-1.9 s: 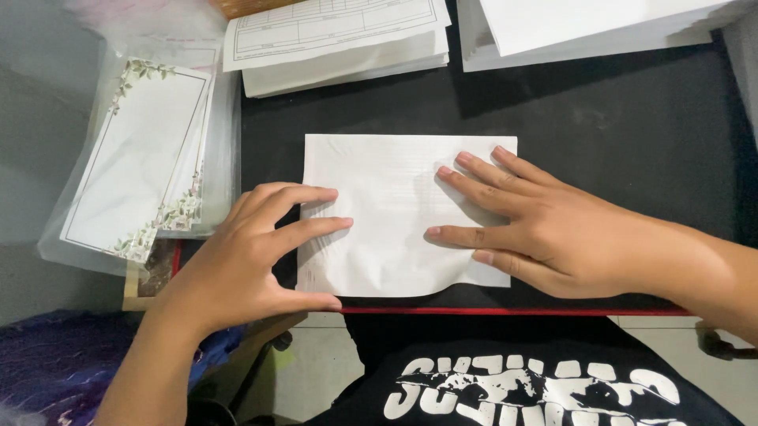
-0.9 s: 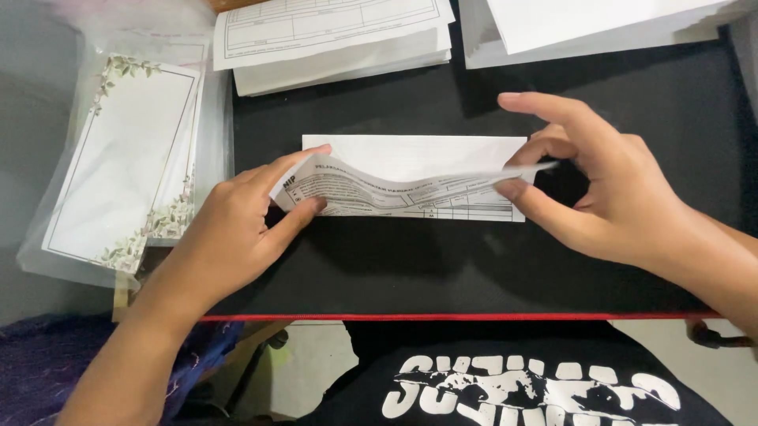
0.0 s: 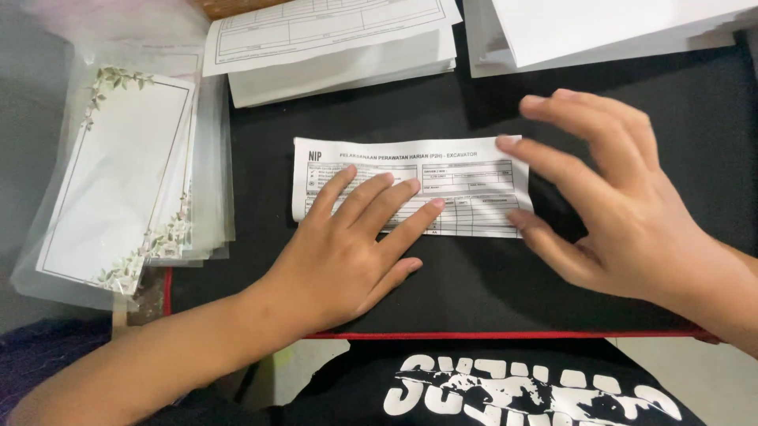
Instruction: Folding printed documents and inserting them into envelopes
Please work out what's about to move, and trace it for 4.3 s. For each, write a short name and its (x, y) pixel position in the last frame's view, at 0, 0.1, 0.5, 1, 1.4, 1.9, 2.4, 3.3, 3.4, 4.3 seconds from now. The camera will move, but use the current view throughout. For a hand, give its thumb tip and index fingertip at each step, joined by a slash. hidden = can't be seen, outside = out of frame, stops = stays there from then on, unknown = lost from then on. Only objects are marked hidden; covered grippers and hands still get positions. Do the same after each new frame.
left hand: (421, 262)/(434, 205) (418, 255)/(439, 208) (415, 258)/(418, 191) (415, 256)/(421, 186) (401, 227)/(419, 174) (382, 208)/(398, 196) (375, 215)/(370, 175) (330, 201)/(355, 183) (329, 199)/(354, 186) (339, 212)/(341, 187)
right hand: (512, 211)/(509, 144) (493, 243)/(472, 185) (492, 244)/(458, 213) (491, 246)/(460, 206) (487, 259)/(462, 196) (500, 251)/(464, 190) (490, 219)/(462, 183) (492, 223)/(464, 161) (493, 221)/(463, 164) (503, 226)/(478, 182)

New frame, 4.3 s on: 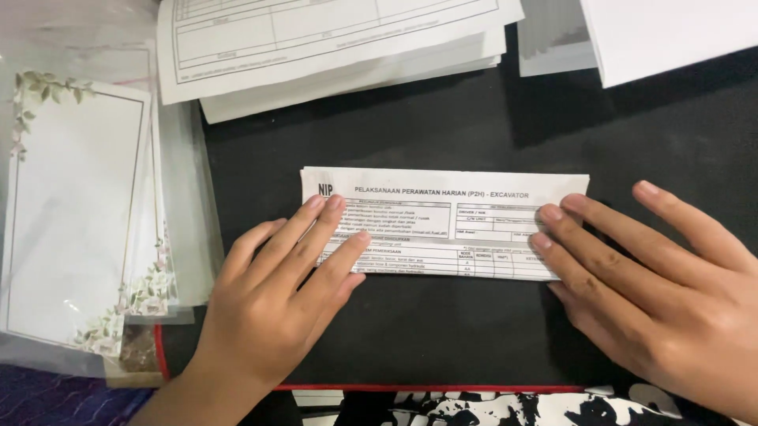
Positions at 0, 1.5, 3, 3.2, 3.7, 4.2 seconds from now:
printed paper form: (444, 224) (449, 231) (448, 249) (448, 250) (454, 253) (454, 257)
left hand: (357, 262)/(360, 239) (325, 262)/(333, 234) (460, 275)/(429, 293) (459, 282)/(431, 292) (455, 279)/(422, 317) (476, 302)/(458, 313)
right hand: (560, 288)/(535, 237) (574, 291)/(546, 245) (556, 294)/(551, 256) (562, 291)/(570, 248) (578, 286)/(580, 252) (606, 268)/(589, 258)

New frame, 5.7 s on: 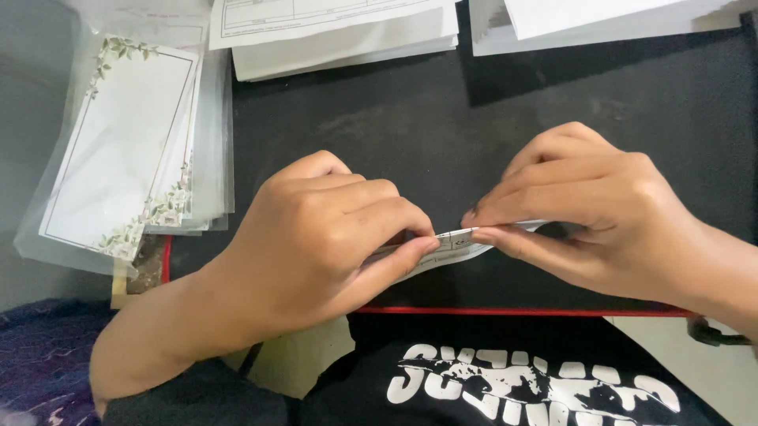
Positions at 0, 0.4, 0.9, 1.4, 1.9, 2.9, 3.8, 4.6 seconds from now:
printed paper form: (438, 246) (451, 216) (422, 221) (404, 249) (422, 191) outside (349, 8) outside
left hand: (433, 240)/(418, 237) (376, 217)/(346, 222) (293, 220)/(288, 217) (276, 257)/(276, 261) (398, 260)/(396, 142) (322, 75)/outside (345, 55)/outside (459, 33)/outside
right hand: (474, 238)/(479, 233) (538, 180)/(532, 184) (542, 170)/(535, 177) (519, 200)/(519, 215) (537, 134)/(519, 158) (548, 144)/(519, 103) (515, 194)/(494, 178) (508, 203)/(492, 197)

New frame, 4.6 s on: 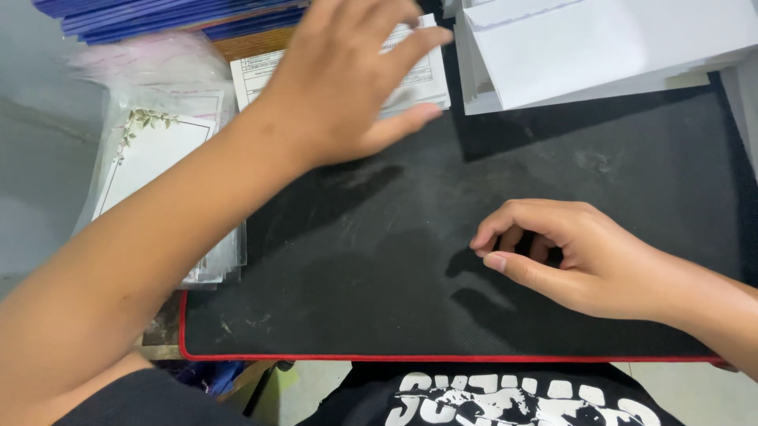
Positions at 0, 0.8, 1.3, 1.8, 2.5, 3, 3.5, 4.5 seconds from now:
left hand: (439, 108)/(441, 33) (523, 80)/(533, 31) unknown
right hand: (491, 258)/(476, 252) (494, 263)/(482, 260) (496, 267)/(481, 263) (487, 276)/(484, 275) (461, 341)/(469, 331) (459, 373)/(472, 359) (455, 359)/(475, 344) (456, 350)/(489, 338)

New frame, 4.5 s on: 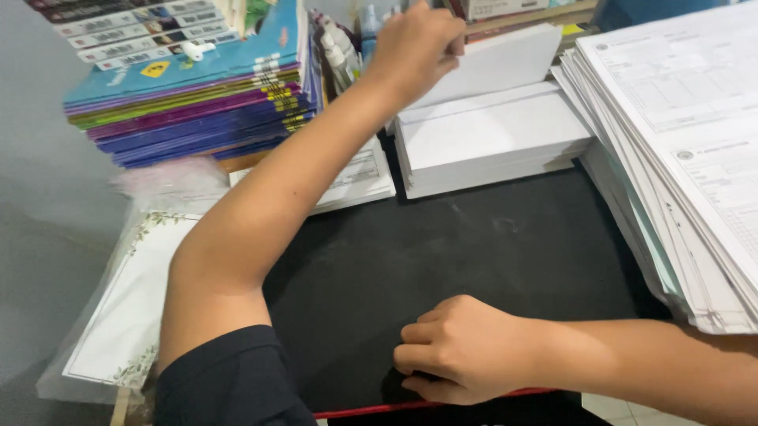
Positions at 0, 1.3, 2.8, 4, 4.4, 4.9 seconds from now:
printed paper form: (338, 175) (338, 175) (338, 175) (338, 175) (338, 175) (312, 179)
white envelope: (480, 66) (392, 275) (399, 272) (389, 301) stops
left hand: (456, 63)/(456, 56) (364, 274)/(372, 234) (363, 237)/(366, 237) (382, 294)/(374, 279) (318, 217)/(322, 193) (298, 213)/(306, 200)
right hand: (401, 382)/(427, 368) (409, 276)/(406, 244) (429, 249)/(423, 229) (414, 295)/(414, 273) stops

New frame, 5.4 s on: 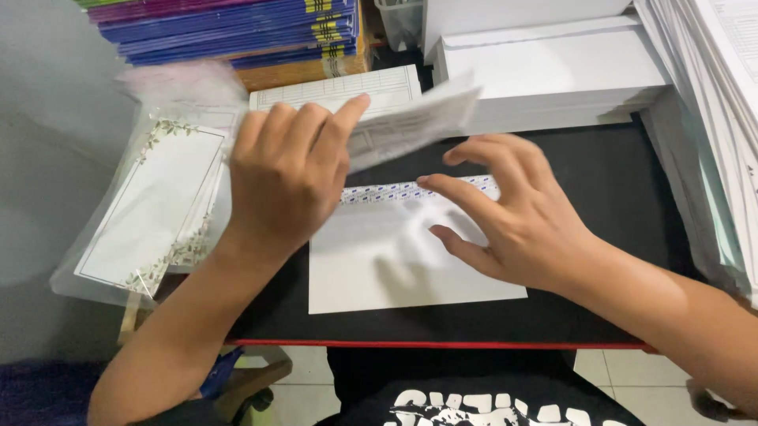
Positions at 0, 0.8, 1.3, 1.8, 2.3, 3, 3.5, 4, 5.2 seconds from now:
printed paper form: (373, 133) (441, 211) (437, 173) (438, 160) (435, 167) (435, 193) (425, 196) (412, 201) (374, 180)
white envelope: (417, 248) (417, 248) (416, 251) (416, 260) (397, 268) (386, 254) (387, 254) (384, 251) (379, 229)
left hand: (325, 127)/(356, 102) (450, 299)/(433, 260) (442, 290)/(396, 220) (408, 262)/(427, 219) (412, 262)/(417, 262) (420, 239)/(407, 254) (436, 274)/(417, 249) (441, 269)/(415, 243) (436, 260)/(413, 242)
right hand: (434, 227)/(435, 185) (480, 199)/(472, 169) (484, 179)/(474, 162) (493, 170)/(473, 163) (495, 179)/(467, 180) (464, 202)/(450, 187) (442, 199)/(434, 181) (441, 210)/(419, 172) (441, 228)/(404, 203)

